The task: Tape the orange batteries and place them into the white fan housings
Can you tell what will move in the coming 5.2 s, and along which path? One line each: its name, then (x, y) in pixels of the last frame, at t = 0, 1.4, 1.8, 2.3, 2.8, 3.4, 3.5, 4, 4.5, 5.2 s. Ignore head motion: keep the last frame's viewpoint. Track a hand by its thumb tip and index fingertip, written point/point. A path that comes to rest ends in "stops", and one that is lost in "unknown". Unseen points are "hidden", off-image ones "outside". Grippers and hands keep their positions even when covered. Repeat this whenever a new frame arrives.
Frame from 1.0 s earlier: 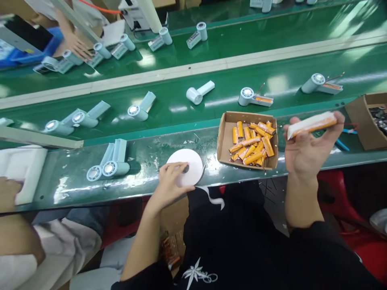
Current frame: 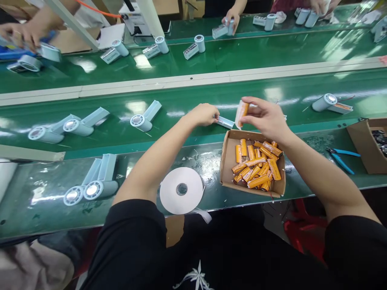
white tape roll: (181, 190) (181, 190) (180, 192) (163, 198) (173, 196) (182, 194) (187, 194) (197, 191) (203, 188) (213, 197)
orange battery: (242, 114) hidden hidden (264, 180) stops
orange battery: hidden hidden hidden hidden hidden (259, 148) (262, 145) (270, 154) (275, 150) (250, 186)
white fan housing: (220, 121) (226, 117) (229, 121) (255, 183) stops
left hand: (216, 121)/(218, 122) (222, 126)/(224, 117) (177, 211)/(181, 193) (186, 203)/(175, 195) unknown
right hand: (239, 122)/(238, 100) (233, 123)/(229, 118) (218, 125)/(226, 119) (210, 279)/(220, 276) (219, 265)/(231, 260) (258, 151)/(250, 141) (265, 148)/(262, 138) (267, 157)/(272, 153) (275, 161)/(282, 160) (262, 198)/(268, 195)

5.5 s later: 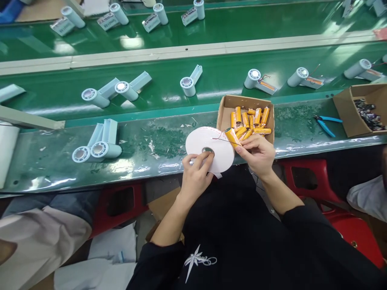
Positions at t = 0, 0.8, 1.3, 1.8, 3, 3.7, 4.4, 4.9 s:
white tape roll: (209, 151) (215, 172) (181, 144) stops
orange battery: (233, 139) (300, 113) (236, 158) hidden (278, 141) (234, 70) (231, 81) hidden
white fan housing: (190, 82) (190, 82) (190, 82) (190, 82) (190, 82) (221, 86) (228, 86) (230, 83)
left hand: (204, 167)/(214, 154) (213, 180)/(213, 166) (226, 164)/(228, 150) (236, 160)/(234, 163) (243, 103)/(241, 106) (220, 84)/(221, 85) (226, 78)/(229, 78) (228, 78)/(231, 79)
right hand: (237, 147)/(243, 149) (288, 118)/(291, 110) (226, 170)/(222, 149) (219, 181)/(214, 178) (270, 155)/(268, 142) (231, 81)/(230, 69) (231, 91)/(229, 86) (234, 91)/(234, 89)

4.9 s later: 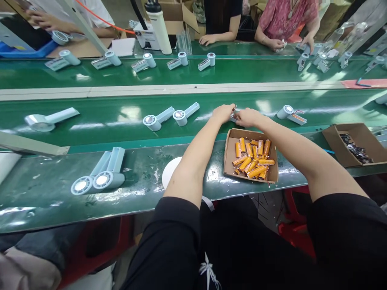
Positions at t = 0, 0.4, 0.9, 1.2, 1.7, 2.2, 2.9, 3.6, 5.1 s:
white tape roll: (174, 175) (174, 175) (174, 175) (181, 176) (194, 163) (194, 168) (210, 170) (189, 179) (193, 180)
orange battery: hidden hidden hidden (250, 115) (301, 119) stops
orange battery: hidden hidden hidden hidden hidden (242, 167) (245, 170) (311, 142) (231, 120)
white fan housing: (234, 117) (237, 118) (240, 112) (244, 113) (292, 115) stops
white fan housing: (185, 114) (185, 114) (185, 114) (185, 114) (185, 114) (185, 114) (185, 114) (185, 114) (227, 115)
left hand: (231, 112)/(233, 112) (234, 113)/(236, 113) (229, 120)/(234, 115) (186, 194)/(187, 180) (209, 187)/(198, 168) (200, 187)/(198, 173) (209, 189)/(218, 177) (200, 203)/(201, 188) (227, 113)/(229, 115)
right hand: (236, 122)/(236, 119) (238, 121)/(239, 118) (244, 117)/(243, 115) (252, 121)/(248, 120) (225, 215)/(235, 221) (242, 168)/(234, 166) (241, 165)/(237, 158) (310, 142)/(319, 124) (229, 125)/(229, 121)

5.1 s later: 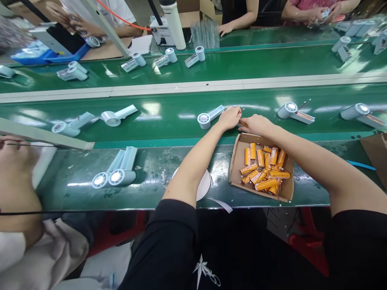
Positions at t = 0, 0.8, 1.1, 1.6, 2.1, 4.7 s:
white tape roll: (198, 183) (190, 178) (205, 169) (205, 175) (222, 180) (188, 182)
orange battery: (242, 122) (268, 140) stops
orange battery: hidden hidden hidden (280, 176) (281, 201) (267, 112)
white fan housing: (238, 118) (253, 129) stops
white fan housing: (209, 118) (209, 118) (209, 118) (209, 118) (209, 118) (235, 118)
left hand: (238, 114)/(240, 116) (193, 201)/(194, 186) (208, 194)/(208, 183) (211, 197)/(208, 181) (212, 195)/(227, 185) (231, 119)/(234, 121)
right hand: (240, 128)/(240, 122) (290, 196)/(281, 182) (231, 251)/(236, 250) (273, 174)/(266, 163) (262, 194)/(263, 175) (257, 116)/(257, 104)

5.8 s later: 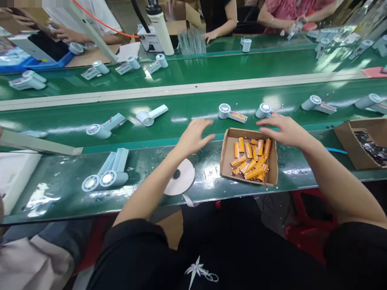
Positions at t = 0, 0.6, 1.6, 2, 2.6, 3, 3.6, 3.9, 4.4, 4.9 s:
white tape roll: (180, 176) (202, 161) (203, 170) (220, 176) (222, 171) (229, 183) (189, 180) stops
orange battery: hidden hidden (258, 167) (262, 176) (256, 174) (268, 158) (273, 135) (278, 156) (220, 113) (224, 111)
white fan housing: (151, 115) (151, 115) (151, 115) (151, 115) (151, 115) (151, 115) (177, 111) (189, 118) (213, 119) (218, 119)
left hand: (212, 137)/(214, 123) (204, 185)/(202, 168) (204, 185)/(204, 175) (209, 187)/(220, 180) (209, 188)/(226, 179) (232, 206)/(239, 190) (184, 116)/(179, 114) (189, 124)/(190, 121) (211, 116)/(214, 116) (216, 114)/(218, 114)
right hand: (259, 129)/(253, 125) (227, 196)/(223, 178) (257, 169)/(258, 162) (254, 178)/(258, 164) (249, 169)/(244, 161) (251, 158)/(268, 136) (264, 144)/(288, 126) (275, 164)/(289, 148) (220, 118)/(216, 109) (223, 117)/(219, 110)

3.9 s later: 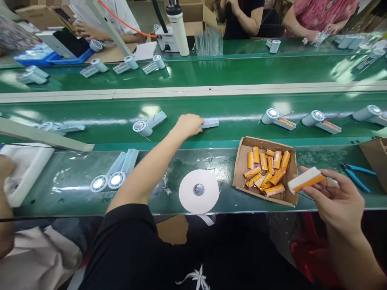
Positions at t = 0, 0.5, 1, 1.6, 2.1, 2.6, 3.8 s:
white tape roll: (199, 191) (199, 191) (199, 191) (199, 191) (196, 192) (200, 184) (228, 194)
orange battery: (307, 180) (237, 122) (239, 118) (239, 124) (242, 114) stops
white fan housing: (203, 124) (228, 127) (232, 127) (236, 123) stops
left hand: (201, 129)/(202, 126) (225, 122)/(227, 123) (230, 120)/(231, 121) (234, 115)/(235, 114) (186, 209)/(197, 196) (205, 199)/(210, 195) (218, 210)/(230, 199)
right hand: (298, 186)/(319, 170) (235, 126)/(232, 116) (238, 125)/(234, 117) (237, 129)/(236, 125) (300, 191)/(292, 191) (233, 252)/(231, 243) (275, 200)/(273, 174)

